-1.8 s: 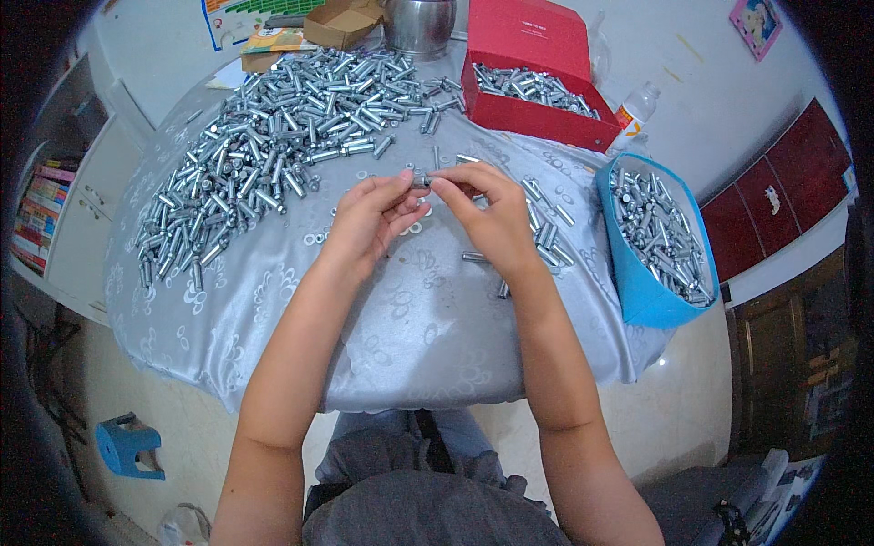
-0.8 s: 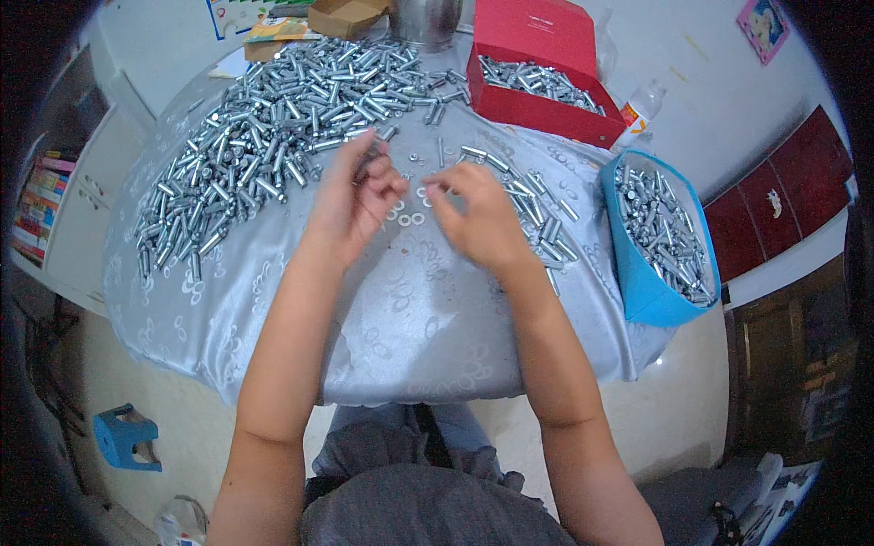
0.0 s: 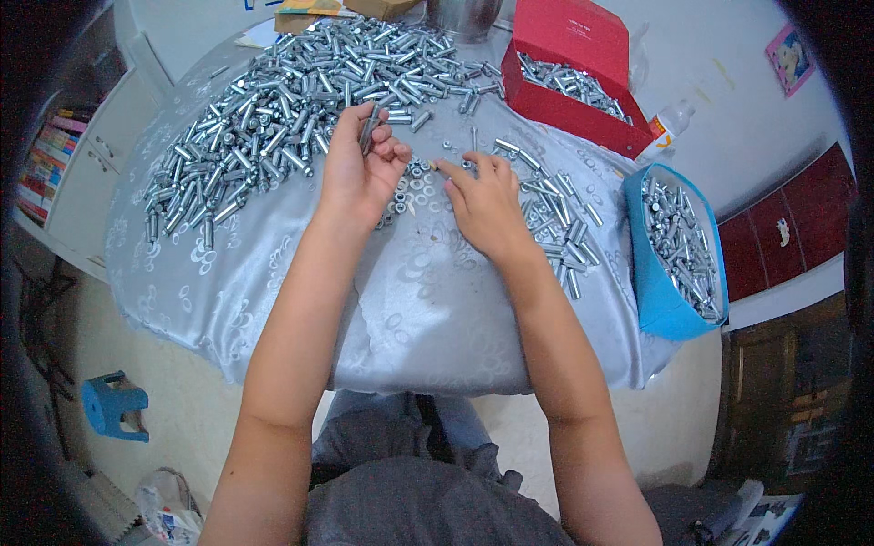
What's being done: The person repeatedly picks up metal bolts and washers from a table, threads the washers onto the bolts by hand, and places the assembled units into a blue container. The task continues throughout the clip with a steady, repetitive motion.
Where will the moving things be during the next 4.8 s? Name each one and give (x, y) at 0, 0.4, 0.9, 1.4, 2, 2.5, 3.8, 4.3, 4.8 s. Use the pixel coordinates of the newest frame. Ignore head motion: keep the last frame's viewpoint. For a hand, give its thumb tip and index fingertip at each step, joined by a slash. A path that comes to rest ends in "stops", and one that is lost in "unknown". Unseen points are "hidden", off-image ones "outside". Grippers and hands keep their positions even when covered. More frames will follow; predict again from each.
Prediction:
steel sleeve anchor bolt: (369, 128) (377, 132) (383, 136) (436, 158) (434, 159) hidden (440, 166) (445, 172) (443, 159)
small flat metal washer: hidden hidden hidden (460, 149) (452, 149) hidden (451, 164) (458, 169) (449, 156)
left hand: (370, 104)/(378, 116) (381, 108)/(389, 120) (386, 111)/(396, 123) (441, 139)/(440, 155) (446, 139)/(444, 156) (447, 136)/(451, 153) (440, 150)/(433, 169) (445, 152)/(445, 167) (442, 132)/(441, 149)
right hand: (453, 188)/(445, 163) (437, 190)/(434, 167) (441, 191)/(445, 185) (471, 152)/(473, 144) (465, 155)/(470, 147) (458, 157)/(462, 144) (466, 160)/(456, 161) (474, 164)/(458, 165) (462, 166)/(461, 151)

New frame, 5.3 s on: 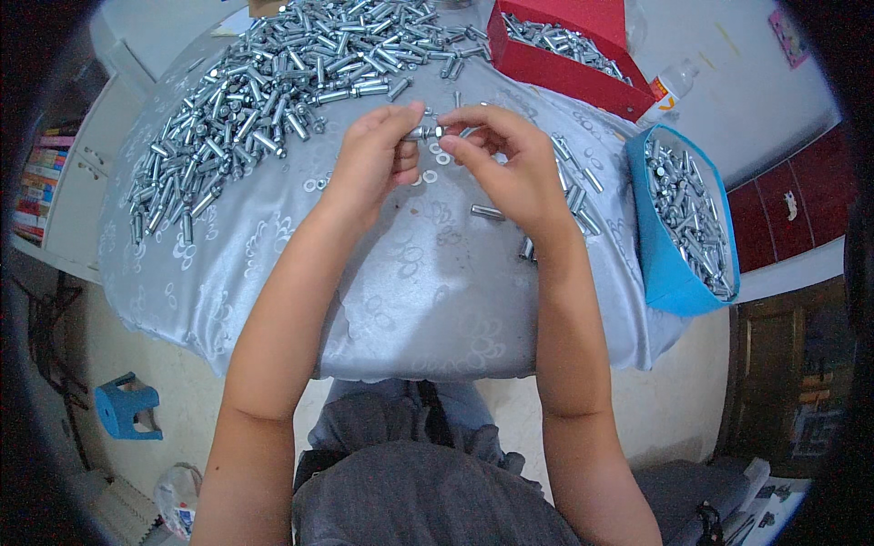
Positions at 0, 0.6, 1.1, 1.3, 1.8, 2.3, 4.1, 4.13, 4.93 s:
steel sleeve anchor bolt: (422, 132) (423, 137) (423, 140) (423, 143) (435, 145) (446, 147) hidden hidden hidden
steel sleeve anchor bolt: hidden hidden hidden hidden hidden hidden (446, 68) (452, 68) (402, 127)
small steel hex nut: (440, 131) (439, 137) (439, 140) (445, 140) (460, 141) (474, 143) hidden hidden hidden
left hand: (421, 107)/(412, 125) (423, 110)/(418, 127) (428, 114)/(423, 132) (432, 114)/(427, 130) (443, 118)/(437, 121) (460, 167)/(454, 148) (449, 85)/(438, 78) (448, 78)/(441, 72) (396, 122)/(390, 90)
right hand: (446, 147)/(453, 124) (446, 157)/(453, 130) (443, 154)/(454, 133) (439, 142)/(451, 147) (462, 110)/(468, 162) (524, 90)/(522, 143) (473, 144)/(472, 135) (475, 142)/(472, 132) (443, 172)/(439, 153)

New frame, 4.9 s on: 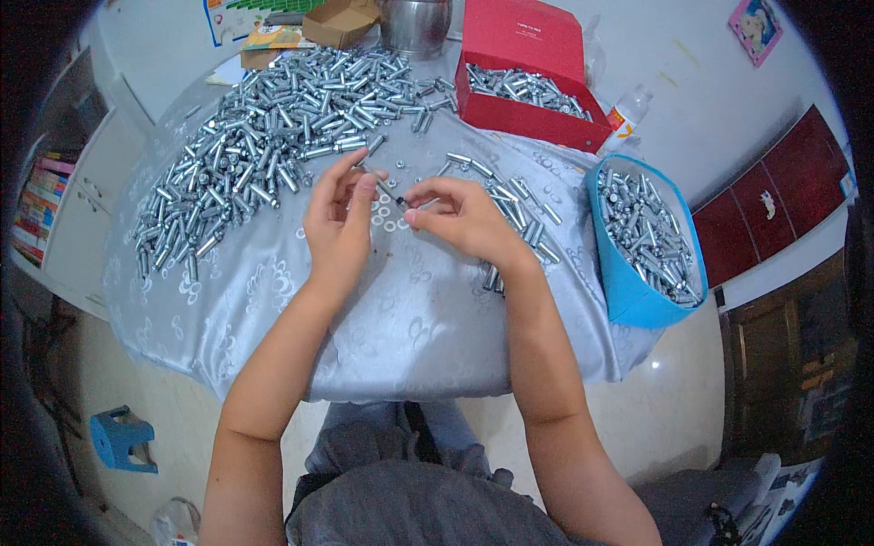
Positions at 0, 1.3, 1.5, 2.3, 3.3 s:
small flat metal washer: hidden (415, 206) (416, 207) (397, 186) (394, 194)
left hand: (370, 179)/(365, 151) (362, 164)/(369, 200) (369, 168)/(374, 203) (384, 173)/(383, 208) (382, 172)/(359, 215)
right hand: (412, 219)/(409, 202) (422, 208)/(432, 203) (416, 212)/(427, 204) (418, 183)/(413, 180) (424, 189)/(408, 184)

